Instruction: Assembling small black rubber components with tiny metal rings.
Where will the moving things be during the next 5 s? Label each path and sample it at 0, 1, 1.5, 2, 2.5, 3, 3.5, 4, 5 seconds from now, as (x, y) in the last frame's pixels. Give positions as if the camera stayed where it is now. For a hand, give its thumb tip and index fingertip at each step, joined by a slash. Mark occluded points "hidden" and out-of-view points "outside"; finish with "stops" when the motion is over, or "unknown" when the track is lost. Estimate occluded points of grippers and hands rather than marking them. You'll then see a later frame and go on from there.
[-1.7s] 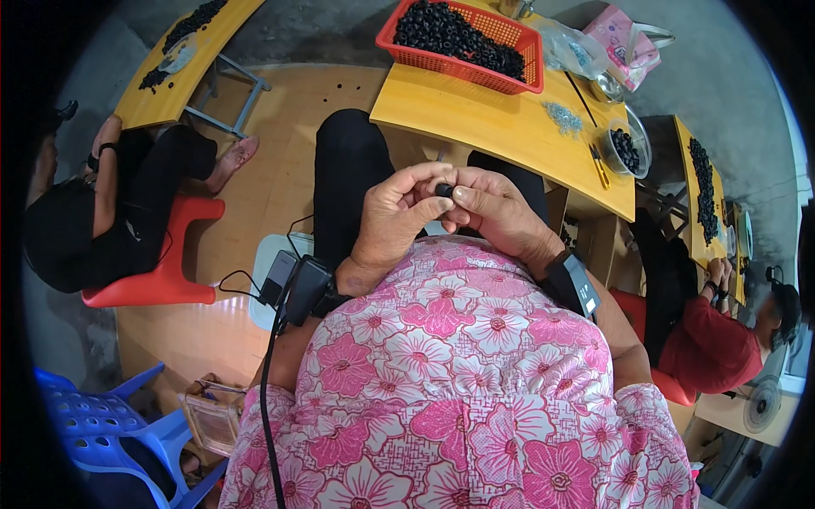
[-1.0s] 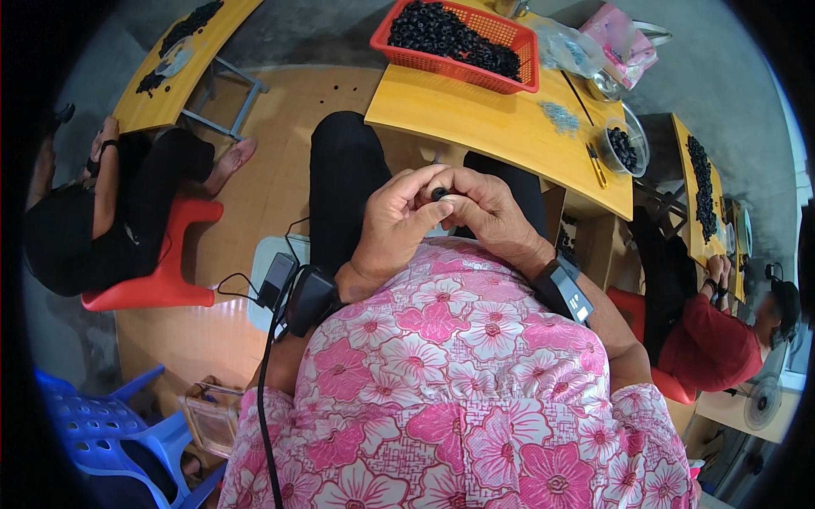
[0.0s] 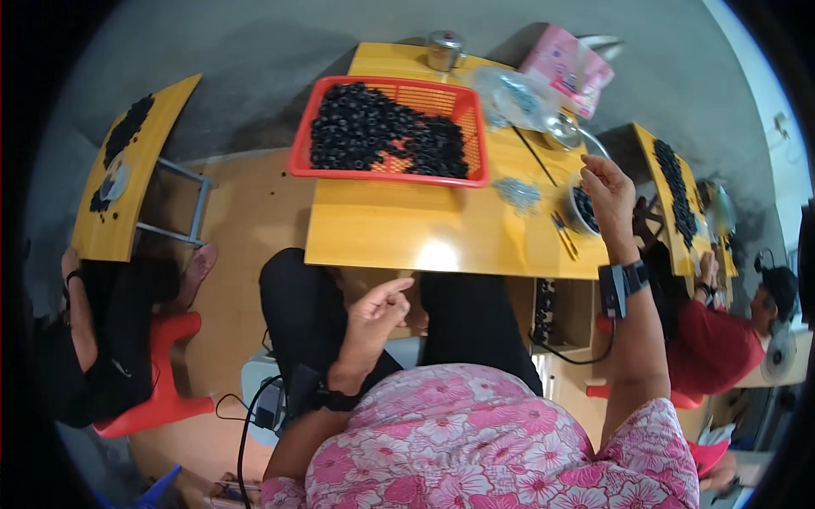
black rubber cap: hidden hidden (418, 177) (394, 294) (395, 300) (402, 306) (398, 306) (385, 320) (399, 347)
small black rubber insert: hidden hidden hidden hidden hidden hidden hidden (440, 266) (419, 345)
left hand: (405, 306)/(408, 283) (407, 311)/(412, 288) (398, 308)/(401, 291) (390, 299)/(393, 282) (399, 312)/(392, 299) (402, 317)/(396, 305) (397, 316)/(392, 305) (384, 324)/(380, 316) (396, 359)/(396, 343)
right hand: (586, 172)/(584, 161) (414, 161)/(409, 150) (421, 185)/(418, 177) (397, 292)/(394, 299) (404, 281)/(410, 286) (391, 164)/(390, 158) (401, 161)/(399, 157) (448, 269)/(436, 257) (429, 342)/(414, 331)

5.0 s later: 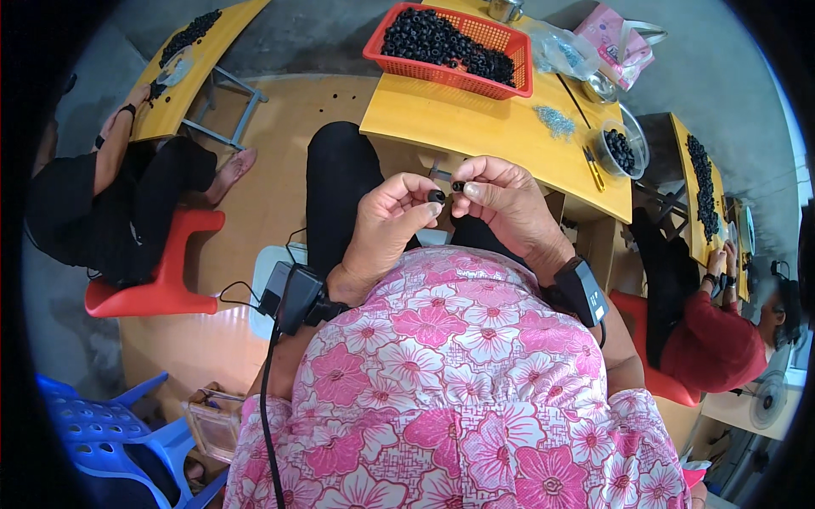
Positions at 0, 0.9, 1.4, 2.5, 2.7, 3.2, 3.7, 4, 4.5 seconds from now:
black rubber cap: (437, 196) (424, 215) (422, 218) (418, 216) (419, 216) (416, 215) (412, 214) (415, 216) (429, 213)
left hand: (432, 207)/(435, 192) (423, 219)/(422, 212) (421, 224)/(421, 215) (418, 221)/(417, 211) (418, 221)/(417, 211) (414, 219)/(414, 213) (413, 220)/(412, 211) (415, 219)/(415, 212) (426, 218)/(426, 212)
right hand: (468, 185)/(456, 173) (548, 151)/(542, 155) (564, 156)/(570, 149) (563, 156)/(567, 156) (562, 158)/(567, 156) (564, 161)/(568, 157) (568, 166)/(570, 163) stops

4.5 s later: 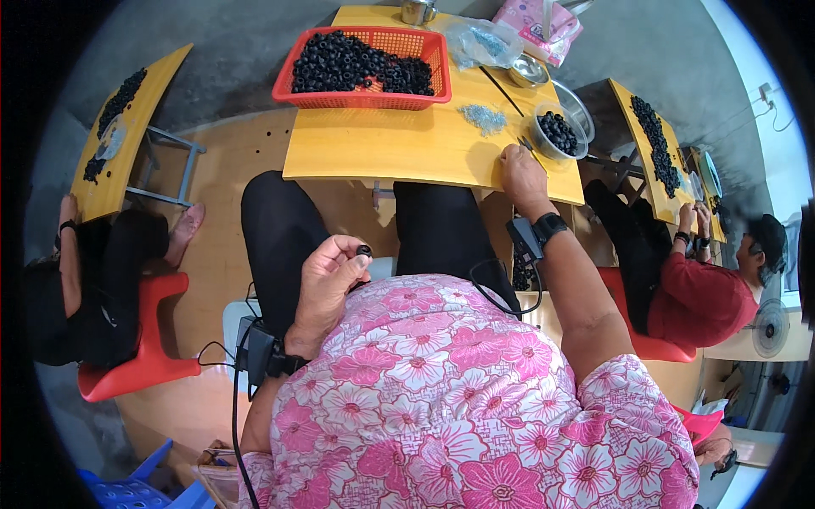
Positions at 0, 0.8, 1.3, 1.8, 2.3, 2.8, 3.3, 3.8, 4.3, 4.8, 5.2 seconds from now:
tiny metal ring: hidden (440, 178) (374, 241) (374, 248) (374, 255) (371, 251) (367, 247) (364, 243) (368, 244) (370, 245) hidden
left hand: (362, 257)/(362, 249) (366, 249)/(367, 238) (373, 254)/(370, 246) (382, 261)/(381, 253) (377, 265)/(376, 251) (368, 258)/(367, 246) (366, 258)/(367, 247) (357, 254)/(361, 241) (362, 256)/(364, 245) stops
right hand: (504, 159)/(509, 158) (447, 182)/(449, 181) (387, 242)/(385, 230) (396, 252)/(391, 238) (382, 258)/(390, 250) (370, 246)/(379, 253) (366, 244)/(377, 256) (399, 225)/(390, 223) (410, 218)/(394, 231) (398, 235)/(383, 227) (391, 239)/(379, 232)

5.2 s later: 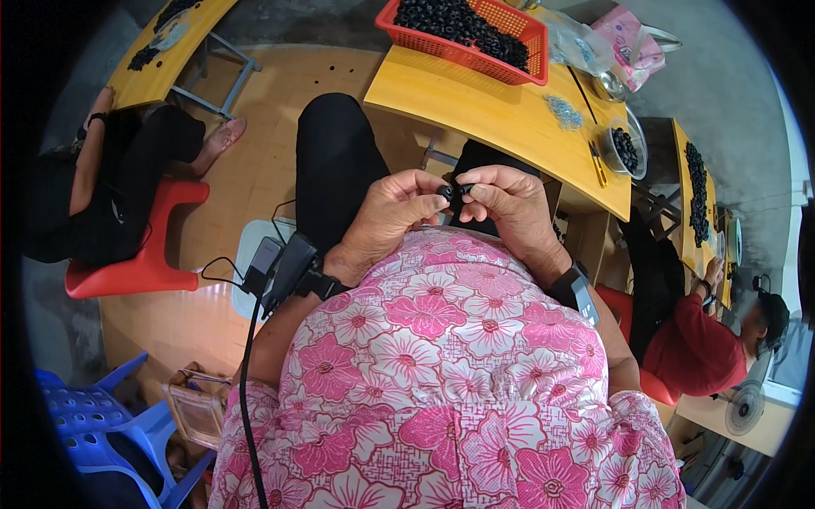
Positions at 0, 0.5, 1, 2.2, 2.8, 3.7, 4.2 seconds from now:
small black rubber insert: (466, 190) (459, 191) (457, 192) (449, 191) (446, 183) hidden hidden
right hand: (474, 189)/(462, 178) (467, 188)/(453, 182) (466, 192)/(455, 185) (461, 189)/(447, 182) (454, 180)/(441, 176) (457, 176)/(446, 171) (457, 177)/(450, 171)

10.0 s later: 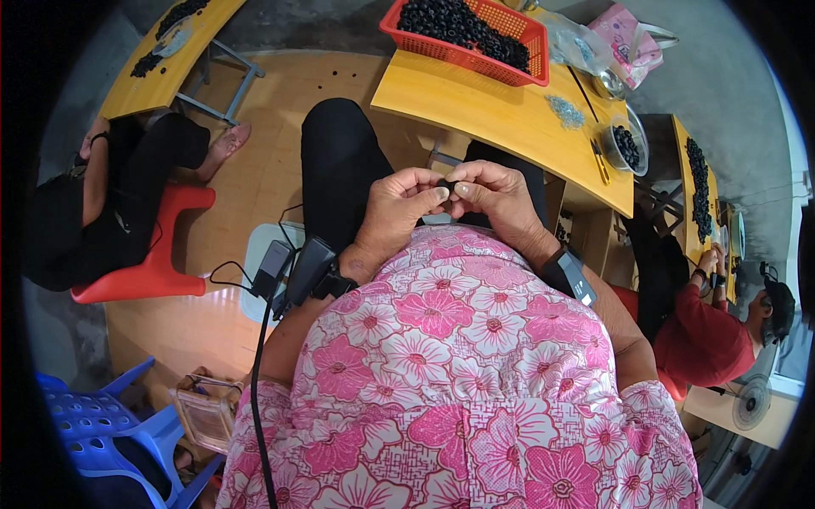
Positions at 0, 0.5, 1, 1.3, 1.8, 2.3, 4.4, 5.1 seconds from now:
right hand: (460, 183)/(449, 181) (458, 179)/(446, 175) (462, 173)/(447, 170) (464, 172)/(451, 169) (460, 176)/(450, 172) (460, 179)/(448, 175) (458, 182)/(446, 195) (453, 189)/(438, 199)

